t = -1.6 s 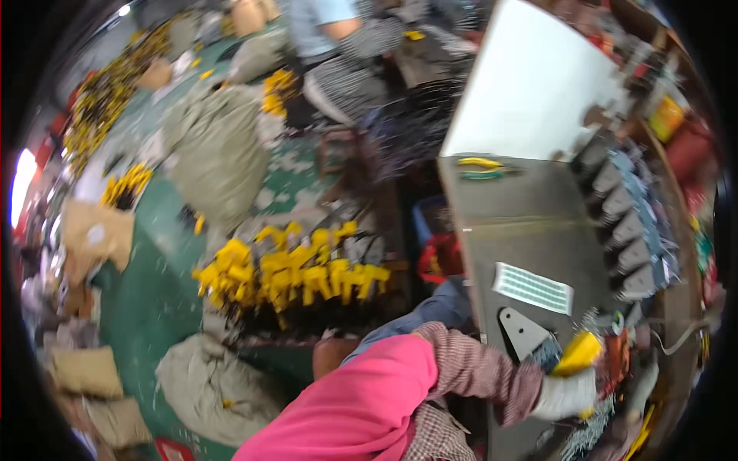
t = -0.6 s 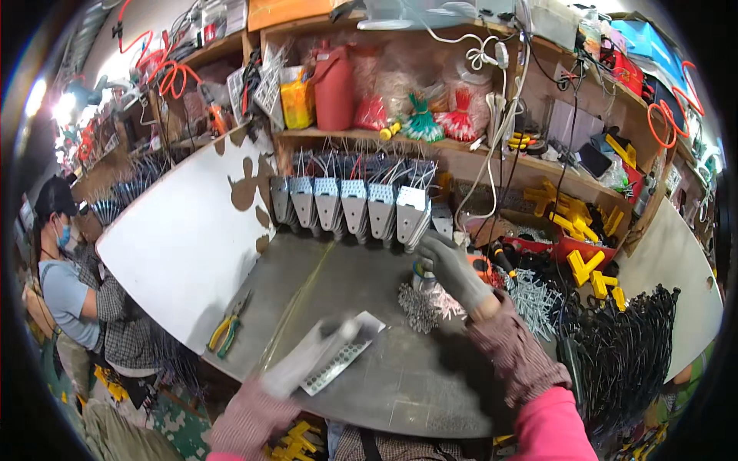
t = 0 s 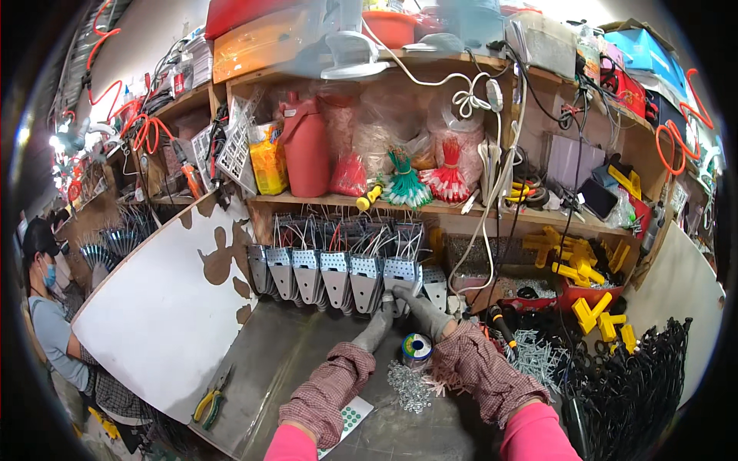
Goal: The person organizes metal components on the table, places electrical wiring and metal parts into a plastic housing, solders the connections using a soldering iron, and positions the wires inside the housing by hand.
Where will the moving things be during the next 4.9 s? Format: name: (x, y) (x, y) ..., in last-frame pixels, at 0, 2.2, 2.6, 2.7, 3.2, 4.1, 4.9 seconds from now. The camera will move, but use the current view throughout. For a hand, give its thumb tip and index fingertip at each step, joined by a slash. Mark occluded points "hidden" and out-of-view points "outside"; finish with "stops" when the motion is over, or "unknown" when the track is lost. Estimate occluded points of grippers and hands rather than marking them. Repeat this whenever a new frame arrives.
stack of wired metal plates: (401, 279) (225, 309) stops
stack of wired metal plates: (366, 282) (366, 282) (367, 274) (373, 279) (367, 307) (248, 318) (248, 317)
left hand: (394, 296)/(405, 297) (216, 335)/(225, 331) (365, 308)/(376, 307) (358, 298)/(368, 294) (347, 333)/(361, 332) (251, 349)/(262, 347) (341, 304)/(351, 303)
right hand: (396, 293)/(392, 292) (353, 343)/(350, 334) (373, 294)/(382, 288) (364, 295)/(375, 291) (353, 330)/(374, 322) (294, 346)/(305, 334) (347, 303)/(368, 295)

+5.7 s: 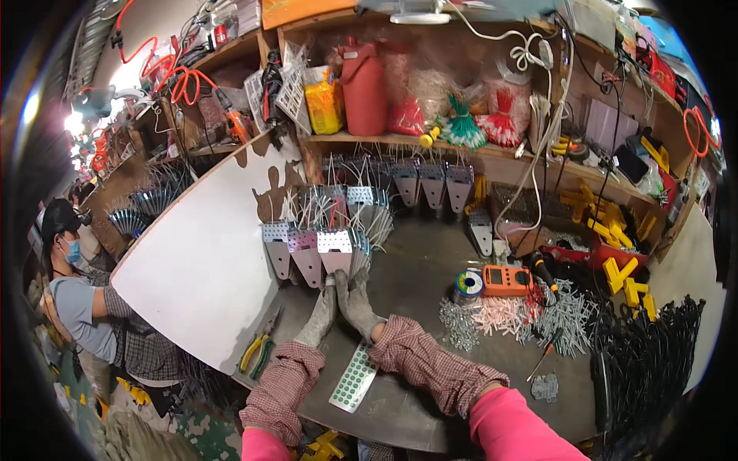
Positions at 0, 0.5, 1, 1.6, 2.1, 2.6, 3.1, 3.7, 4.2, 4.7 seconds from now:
metal plate with red wires: (481, 233) (481, 233) (481, 233) (461, 230) (386, 301) (453, 332) (470, 404) (482, 399) (463, 402) (459, 407)
metal plate with red wires: hidden hidden hidden (466, 242) (382, 310) (404, 308) stops
left hand: (336, 277)/(347, 272) (326, 280)/(345, 277) (456, 264)/(448, 257) (452, 233)/(448, 236) (371, 294)/(372, 289) (448, 362)/(440, 328) (497, 419)/(510, 394) (530, 401)/(530, 391) (510, 423)/(515, 392) (505, 424)/(511, 403)
right hand: (339, 277)/(364, 272) (333, 283)/(355, 270) (494, 392)/(466, 380) (476, 379)/(454, 379) (472, 385)/(453, 382) (547, 405)/(530, 404) (581, 325)/(586, 316) (561, 386)/(562, 373) (535, 365)/(529, 361) (450, 233)/(462, 224)

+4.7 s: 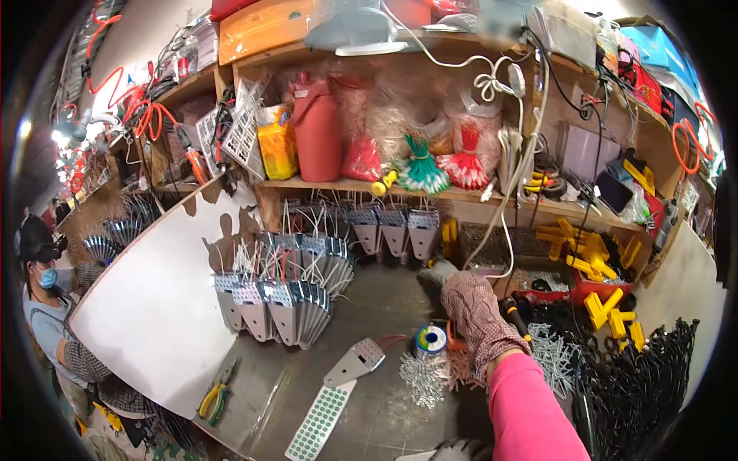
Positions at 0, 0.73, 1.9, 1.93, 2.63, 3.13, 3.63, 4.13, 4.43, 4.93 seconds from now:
metal plate with red wires: (424, 458) (418, 456) outside outside hidden hidden hidden (419, 455) (415, 459) (406, 459)
yellow plastic housing: (446, 242) (522, 434) (485, 457) (485, 457) outside outside outside (490, 442) (478, 444) (470, 445)
dark green electric screwdriver: (587, 420) (587, 420) (587, 420) (587, 420) (587, 420) (587, 420) (587, 420) (587, 420) (587, 420) (606, 402)
left hand: outside/(483, 450) outside/(465, 439) (490, 414)/(492, 403) (494, 409)/(497, 399) (510, 444)/(516, 432) outside/(509, 453) outside/(499, 440) outside/(461, 429) outside/(457, 437) outside/(451, 442)
right hand: (416, 274)/(430, 263) (561, 417)/(550, 418) (545, 414)/(542, 413) (548, 412)/(544, 411) outside/(509, 460) outside outside (505, 460)/(509, 438) (495, 460)/(494, 436) (537, 421)/(547, 398)

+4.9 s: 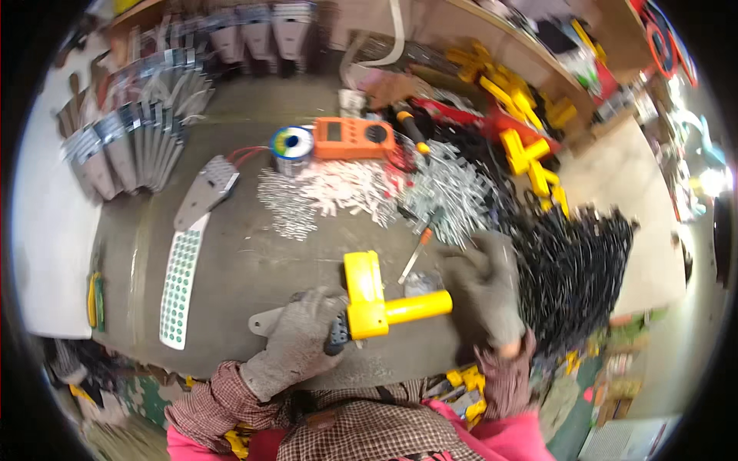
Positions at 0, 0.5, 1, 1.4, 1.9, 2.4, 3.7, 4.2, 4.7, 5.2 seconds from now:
metal plate with red wires: (302, 323) (324, 314) (313, 315) (314, 315) (313, 319) (309, 318) (317, 324) (317, 324) (317, 324) (307, 319)
yellow plastic housing: (381, 303) (405, 294) (389, 299) (390, 296) (389, 299) (390, 301) (391, 302) (391, 302) (391, 302) (387, 298)
dark green electric screwdriver: (547, 278) (571, 262) (500, 282) (497, 277) (491, 277) (486, 277) (498, 282) (501, 305) (496, 303) (490, 302)
left hand: (360, 344)/(353, 298) (380, 341)/(371, 293) (372, 341)/(365, 292) (372, 337)/(370, 290) (269, 241)/(272, 227) (344, 315)/(337, 305) (316, 275)/(318, 256) (281, 240)/(285, 227) (296, 244)/(292, 236) (348, 342)/(342, 333)
right hand: (464, 279)/(477, 251) (588, 261)/(573, 236) (544, 268)/(532, 252) (537, 264)/(526, 246) (533, 263)/(519, 235) (531, 261)/(517, 244) (545, 274)/(538, 247) (545, 297)/(537, 269) (545, 295)/(534, 268) (548, 290)/(527, 276)

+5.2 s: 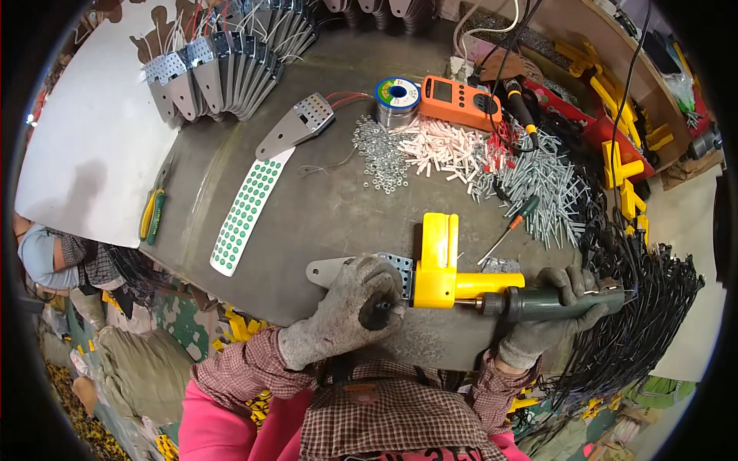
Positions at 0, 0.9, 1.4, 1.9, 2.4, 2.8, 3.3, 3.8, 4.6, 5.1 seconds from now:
metal plate with red wires: (361, 275) (365, 272) (366, 273) (390, 268) (390, 268) (390, 268) (390, 268) (390, 268) (383, 270) (377, 291)
yellow plastic housing: (450, 272) (453, 274) (451, 286) (460, 307) (466, 290) (469, 291) (465, 282) (432, 303) stops
dark green electric screwdriver: (551, 303) (555, 307) (586, 255) stops
black power cord: hidden hidden hidden hidden hidden hidden hidden (602, 313) (569, 239) (553, 270)
left hand: (396, 311)/(393, 299) (393, 320)/(399, 302) (370, 282)/(366, 246) (401, 242)/(387, 219) (447, 155)/(446, 136) (452, 154)/(449, 139) (480, 182)/(491, 174) (502, 170)/(506, 160) (398, 246)/(404, 240) (414, 251)/(424, 243)
right hand: (608, 308)/(592, 287) (603, 314)/(588, 289) (561, 257)/(566, 239) (505, 299)/(508, 265) (487, 302)/(485, 281) (490, 303)/(490, 282) (488, 297)/(487, 274) (596, 305)/(608, 299) (586, 225)/(582, 196) (551, 332)/(542, 310)

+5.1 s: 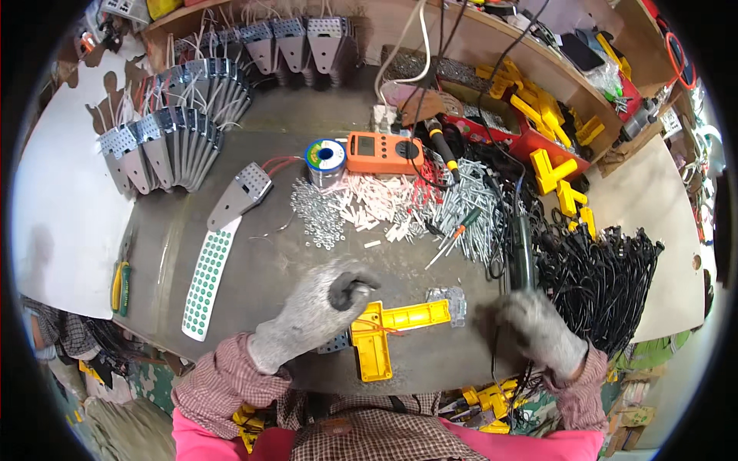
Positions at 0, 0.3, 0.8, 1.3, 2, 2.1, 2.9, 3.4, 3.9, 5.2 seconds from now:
black power cord: (499, 282) (504, 285) (498, 271) (500, 259) (500, 263) (499, 266) (503, 268) (507, 268) (503, 267) (501, 269)
small white wire sleeve: hidden hidden (393, 251) (389, 255) hidden hidden (403, 261) (410, 286) (406, 294) hidden
small white wire sleeve: (371, 244) (371, 244) hidden hidden hidden hidden hidden (376, 248) (377, 255) (399, 271)
left hand: (361, 294)/(369, 286) (376, 305)/(384, 282) (400, 258)/(405, 243) (387, 259)/(391, 250) (387, 277)/(397, 264) (386, 282)/(394, 267) (373, 252)/(370, 241) (368, 253)/(366, 243) (381, 265)/(383, 255) (393, 268)/(387, 273)
right hand: (511, 337)/(497, 321) (503, 324)/(499, 308) (416, 265)/(412, 250) (418, 276)/(418, 274) (414, 278)/(412, 276) (417, 271)/(411, 275) (418, 252)/(411, 250) (413, 266)/(412, 270) (412, 277)/(415, 281) (399, 286)/(396, 265)

